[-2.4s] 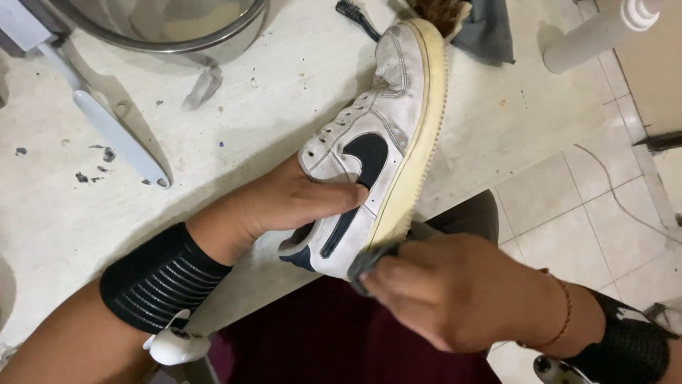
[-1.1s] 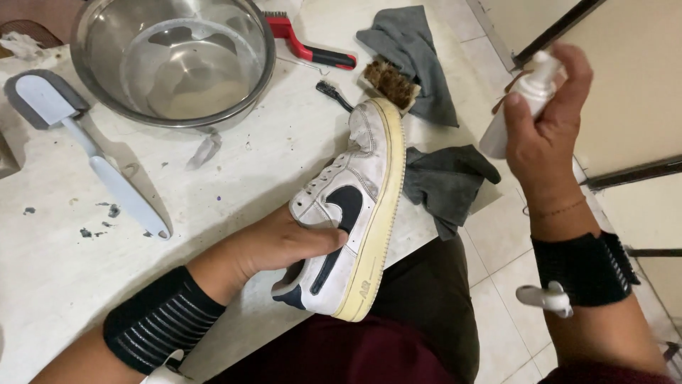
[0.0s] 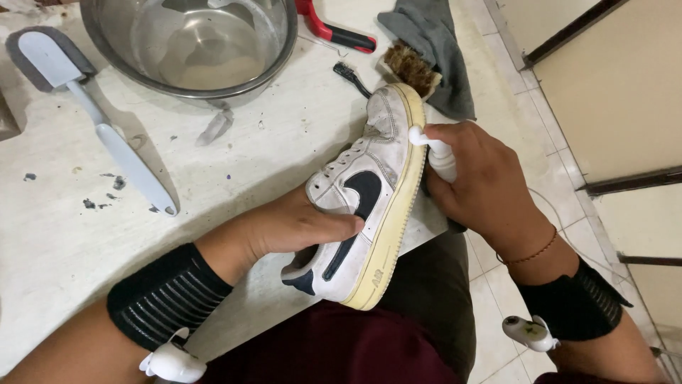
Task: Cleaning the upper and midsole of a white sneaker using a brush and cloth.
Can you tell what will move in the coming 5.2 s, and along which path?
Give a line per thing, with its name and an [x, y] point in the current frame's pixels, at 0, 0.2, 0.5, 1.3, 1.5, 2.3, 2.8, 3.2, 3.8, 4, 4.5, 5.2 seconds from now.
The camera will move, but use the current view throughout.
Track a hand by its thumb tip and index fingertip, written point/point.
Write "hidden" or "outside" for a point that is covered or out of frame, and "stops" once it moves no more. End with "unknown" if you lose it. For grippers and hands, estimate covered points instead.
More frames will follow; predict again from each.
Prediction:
white sneaker with dark swoosh: [369, 196] [369, 196] [369, 194] [368, 193] [368, 194] [372, 190] [368, 193] [368, 196] [367, 194] [361, 200] [353, 251] [368, 201]
white pump bottle: [440, 158] [443, 185] [421, 222] [436, 209] [445, 206] [417, 277] [554, 145] [545, 102] hidden hidden hidden hidden
left hand: [364, 223]/[380, 185] [365, 223]/[381, 184] [366, 224]/[381, 184] [364, 223]/[382, 193] [363, 223]/[383, 192] [365, 223]/[379, 185] [364, 223]/[383, 196] [364, 226]/[378, 198] [358, 221]/[383, 171] [350, 226]/[376, 178] [344, 232]/[361, 160] [359, 221]/[374, 193]
right hand: [432, 167]/[428, 133] [439, 191]/[434, 157] [417, 224]/[410, 201] [423, 212]/[445, 192] [426, 218]/[450, 187] [414, 279]/[417, 262] [542, 125]/[597, 104] [519, 98]/[587, 53] [415, 107]/[417, 54] [319, 114]/[306, 63] [129, 132]/[66, 123] [367, 25]/[362, 5]

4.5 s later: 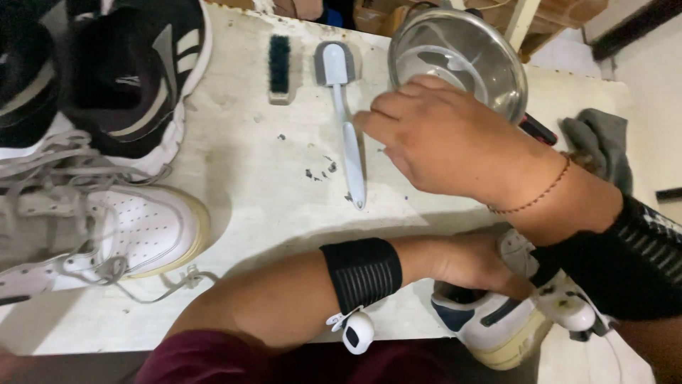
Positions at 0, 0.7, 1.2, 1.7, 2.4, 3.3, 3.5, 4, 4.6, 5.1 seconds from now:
white sneaker with dark swoosh: [509, 314] [539, 276] [534, 274] [531, 273] [537, 273] [531, 273] [527, 268] [535, 269] stops
red brush with black grip: [535, 129] [535, 129] [544, 94] outside [662, 214] [669, 260] [661, 220] [666, 235] [638, 273] [651, 257]
left hand: [535, 297]/[530, 236] [539, 292]/[535, 270] [533, 295]/[541, 277] [522, 292]/[535, 276] [536, 296]/[542, 275] [528, 295]/[531, 271] [527, 292]/[531, 267] [530, 292]/[539, 278] [535, 292]/[542, 261] [532, 290]/[538, 259]
right hand: [395, 144]/[366, 123] [567, 126]/[565, 108] [562, 113]/[553, 107] outside outside outside outside outside outside outside

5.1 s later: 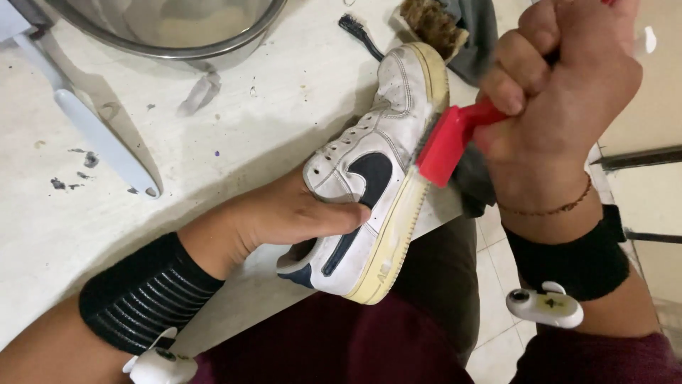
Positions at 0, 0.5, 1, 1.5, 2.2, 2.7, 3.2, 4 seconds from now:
red brush with black grip: [469, 119] [422, 239] [434, 237] [415, 263] [489, 108] [478, 117] [471, 136] [452, 15]
left hand: [369, 210]/[386, 162] [370, 211]/[380, 146] [373, 211]/[385, 148] [373, 210]/[394, 154] [370, 213]/[393, 171] [372, 212]/[394, 175] [370, 209]/[390, 178] [371, 205]/[390, 146]
right hand: [552, 17]/outside [504, 129]/[517, 114] [505, 134]/[522, 122] [489, 158]/[504, 144] [623, 18]/[594, 70] [585, 15]/[582, 60] [565, 25]/[558, 66] outside

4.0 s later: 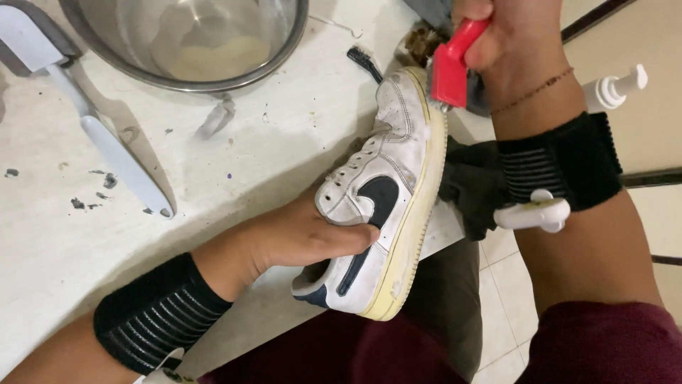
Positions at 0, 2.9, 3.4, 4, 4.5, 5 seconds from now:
red brush with black grip: [456, 51] [459, 47] [462, 50] [485, 117] [481, 149] [479, 80]
left hand: [380, 233]/[398, 173] [380, 231]/[397, 193] [380, 232]/[398, 195] [383, 232]/[396, 179] [382, 232]/[393, 182] [376, 234]/[389, 197]
right hand: outside outside outside [528, 11]/[554, 40] [534, 34]/[552, 53] outside/[549, 19]

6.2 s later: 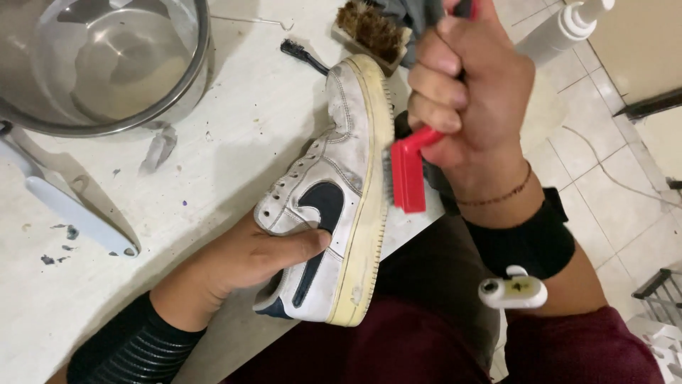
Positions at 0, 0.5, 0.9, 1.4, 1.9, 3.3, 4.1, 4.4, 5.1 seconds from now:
red brush with black grip: [416, 147] [416, 68] [412, 205] [413, 160] [411, 163] [390, 210] [391, 263] [394, 215] [403, 260]
left hand: [329, 237]/[347, 203] [331, 236]/[347, 202] [330, 236]/[346, 200] [329, 230]/[345, 197] [328, 231]/[343, 196] [329, 233]/[345, 197] [333, 237]/[351, 194] stops
right hand: [443, 25]/[459, 41] outside/[470, 2] [456, 95]/[468, 88] [476, 44]/[486, 85] [476, 64]/[470, 83] [446, 109]/[447, 83] [445, 153]/[449, 109] [473, 136]/[450, 168] [460, 160]/[457, 172]

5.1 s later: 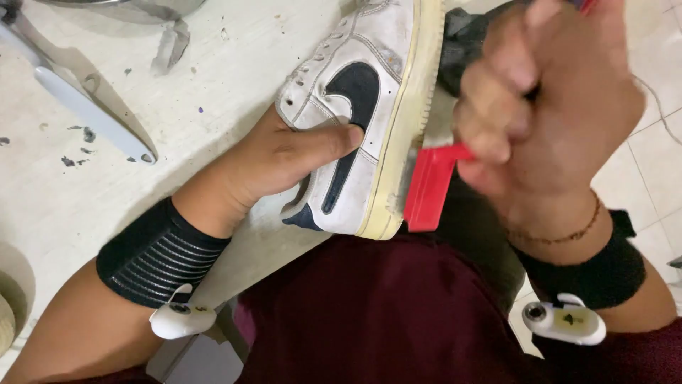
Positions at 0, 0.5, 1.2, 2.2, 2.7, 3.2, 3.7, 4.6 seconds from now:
red brush with black grip: [441, 162] [441, 176] [433, 189] [422, 125] [442, 83] [440, 83] [436, 142] [429, 195]
left hand: [363, 133]/[383, 83] [362, 134]/[380, 88] [360, 135]/[374, 120] [365, 132]/[385, 94] [362, 135]/[385, 92] [362, 135]/[382, 84] [362, 136]/[388, 98] [362, 138]/[380, 123]
right hand: [531, 26]/[528, 34] [544, 36]/[519, 43] [536, 39]/[509, 82] outside/[493, 41] outside/[534, 6] [562, 11]/[526, 1] outside/[525, 29] [479, 51]/[470, 23]

